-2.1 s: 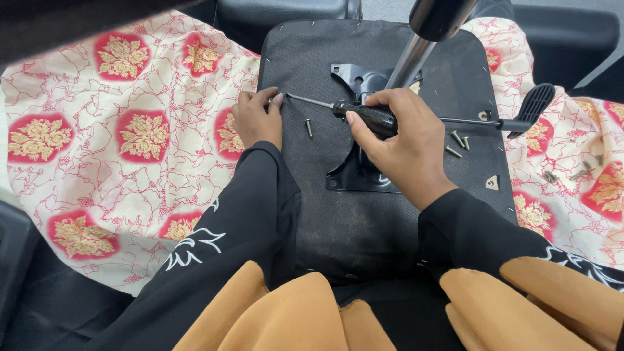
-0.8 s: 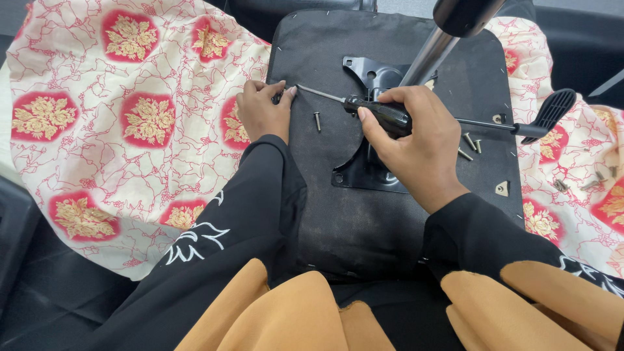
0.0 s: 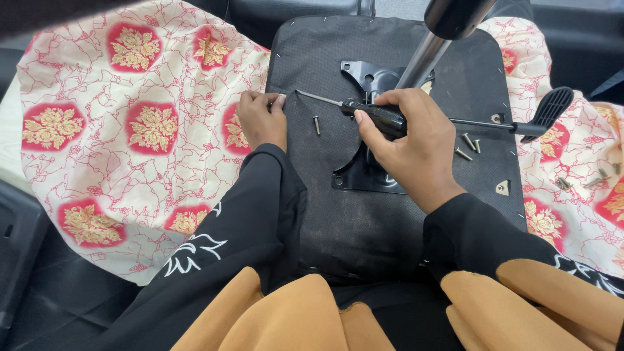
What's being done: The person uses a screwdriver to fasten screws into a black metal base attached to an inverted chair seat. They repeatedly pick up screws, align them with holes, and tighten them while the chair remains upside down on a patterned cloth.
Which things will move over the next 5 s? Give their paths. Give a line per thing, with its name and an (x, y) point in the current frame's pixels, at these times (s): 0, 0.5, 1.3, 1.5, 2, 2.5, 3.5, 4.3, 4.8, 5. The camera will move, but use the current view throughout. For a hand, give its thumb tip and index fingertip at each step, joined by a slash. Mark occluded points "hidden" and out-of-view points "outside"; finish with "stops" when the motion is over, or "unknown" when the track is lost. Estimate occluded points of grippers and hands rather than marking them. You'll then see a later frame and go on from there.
left hand: (281, 98)/(278, 99) (294, 93)/(283, 89) (281, 100)/(275, 94) (280, 100)/(278, 93) (291, 95)/(276, 99) (289, 97)/(278, 89) (288, 95)/(275, 90) (283, 97)/(280, 96) (292, 93)/(282, 92) (289, 92)/(281, 92)

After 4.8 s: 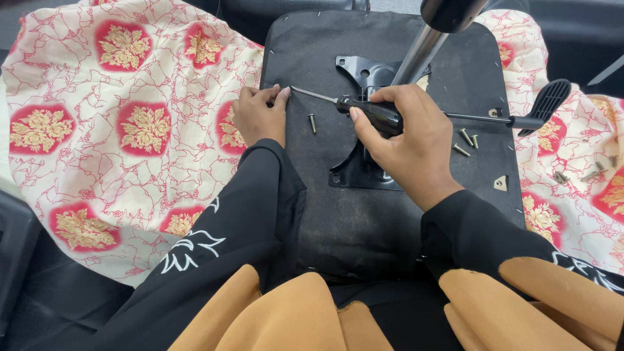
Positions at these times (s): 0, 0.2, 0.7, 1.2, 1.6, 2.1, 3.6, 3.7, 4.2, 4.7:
black-handled screwdriver: (346, 104) (346, 105) (347, 105) (347, 105) (348, 104) (349, 103) (351, 105) (352, 105) (355, 103) (364, 99)
left hand: (287, 92)/(278, 91) (284, 90)/(277, 91) (281, 95)/(259, 88) (276, 96)/(263, 87) (273, 94)/(266, 83) (269, 90)/(259, 83) (276, 92)/(258, 86) (268, 90)/(258, 89) (278, 94)/(260, 88) (285, 110)/(278, 95)
right hand: (355, 113)/(376, 98) (355, 113)/(376, 98) (357, 113)/(378, 99) (357, 115)/(378, 101) (356, 114)/(378, 99) (357, 112)/(379, 99) (359, 113)/(380, 99) (359, 114)/(380, 100) (360, 114)/(387, 93) (369, 115)/(395, 85)

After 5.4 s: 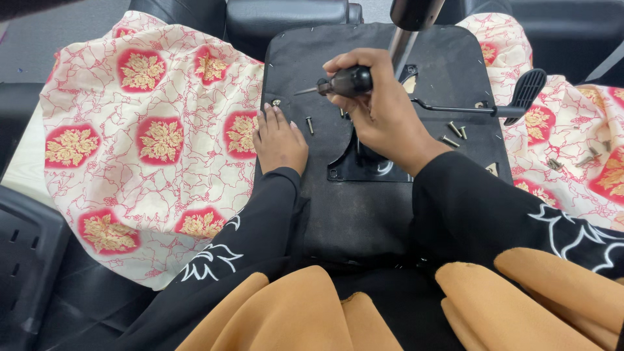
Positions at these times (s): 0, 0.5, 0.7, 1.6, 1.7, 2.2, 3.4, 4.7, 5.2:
black-handled screwdriver: (328, 86) (308, 83) (309, 83) (288, 64) (286, 59) (289, 68) (285, 67) (301, 63) (291, 66)
left hand: (292, 125)/(274, 107) (293, 125)/(274, 107) (293, 125)/(273, 106) (293, 126)/(273, 109) (293, 126)/(275, 108) (285, 102)/(270, 91) (282, 88)/(280, 83) (303, 132)/(280, 113) (301, 135)/(281, 113)
right hand: (333, 99)/(344, 63) (309, 88)/(323, 59) (308, 84)/(324, 55) (277, 49)/(290, 31) (275, 44)/(286, 28) (276, 60)/(293, 33) (277, 78)/(283, 41) (289, 56)/(308, 30) (278, 64)/(306, 22)

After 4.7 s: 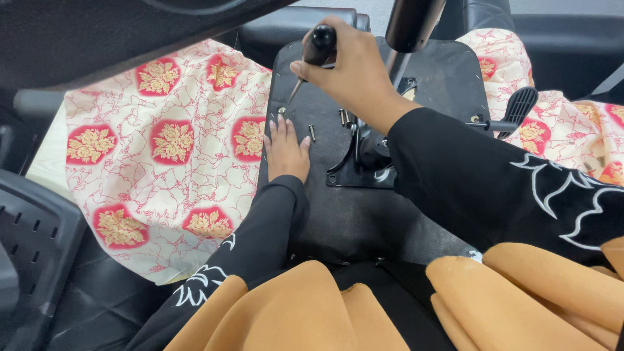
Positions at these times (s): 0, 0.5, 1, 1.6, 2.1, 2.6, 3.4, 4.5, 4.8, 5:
black-handled screwdriver: (303, 74) (294, 76) (294, 79) (294, 80) (293, 76) (287, 77) (288, 77) (285, 75) (285, 73) (282, 77)
left hand: (307, 139)/(286, 120) (306, 142)/(286, 120) (306, 143)/(287, 121) (306, 143)/(286, 121) (306, 144)/(288, 120) (307, 145)/(288, 122) (307, 145)/(289, 122) (295, 100)/(280, 89) (286, 94)/(285, 91) (283, 98)/(285, 88)
right hand: (292, 68)/(311, 43) (282, 74)/(309, 35) (272, 75)/(316, 46) (267, 82)/(314, 51) (269, 74)/(299, 36) (267, 83)/(280, 54) (261, 65)/(284, 45) (267, 78)/(276, 48) (270, 80)/(279, 47) (276, 84)/(265, 53)

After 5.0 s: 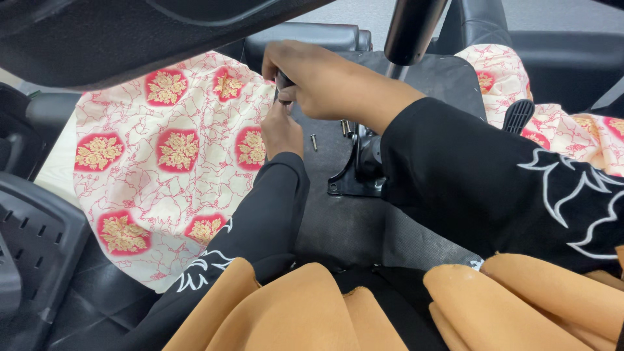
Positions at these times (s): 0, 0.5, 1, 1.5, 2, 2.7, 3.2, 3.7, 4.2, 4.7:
black-handled screwdriver: (286, 90) (284, 86) (280, 80) (282, 78) (278, 76) (275, 73) (292, 82) (290, 83) (279, 82) (287, 85)
left hand: (285, 109)/(287, 100) (287, 105)/(286, 114) (286, 98)/(277, 95) (291, 103)/(284, 93) (282, 94)/(280, 92) (281, 88)/(277, 88) (288, 103)/(288, 92) (295, 100)/(281, 75) (283, 81)/(282, 79) (305, 81)/(291, 86)
right hand: (280, 96)/(269, 67) (264, 103)/(276, 65) (273, 84)/(276, 43) (262, 75)/(286, 35) (276, 67)/(263, 35) (264, 71)/(273, 42) (289, 98)/(289, 87) (287, 98)/(286, 94) (280, 92)/(281, 94) (287, 91)/(289, 101)

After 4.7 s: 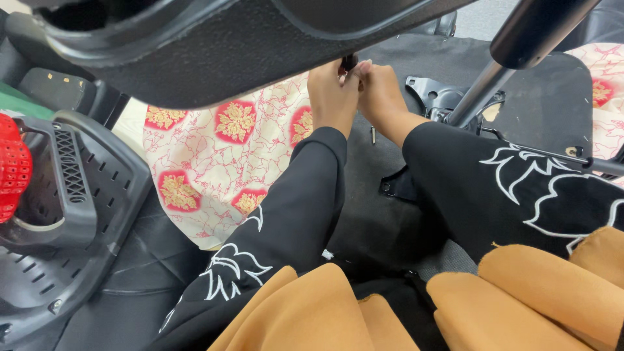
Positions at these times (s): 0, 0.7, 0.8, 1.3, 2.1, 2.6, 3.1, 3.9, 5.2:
black-handled screwdriver: (349, 63) (366, 60) (369, 56) (416, 55) (397, 127) (407, 163) (408, 160) (408, 149) (404, 142)
left hand: (370, 61)/(354, 65) (382, 63)/(362, 51) (380, 61)/(362, 50) (349, 100)/(339, 86) (349, 119)/(338, 100) (345, 123)/(338, 104) (340, 129)/(334, 109) (342, 110)/(331, 112) (329, 123)/(322, 115)
right hand: (348, 71)/(348, 81) (358, 88)/(358, 87) (358, 88)/(359, 87) (377, 83)/(384, 84) (389, 108)/(408, 113) (394, 154)/(419, 153) (394, 155)/(420, 155) (396, 142)/(420, 146) (394, 133)/(417, 136)

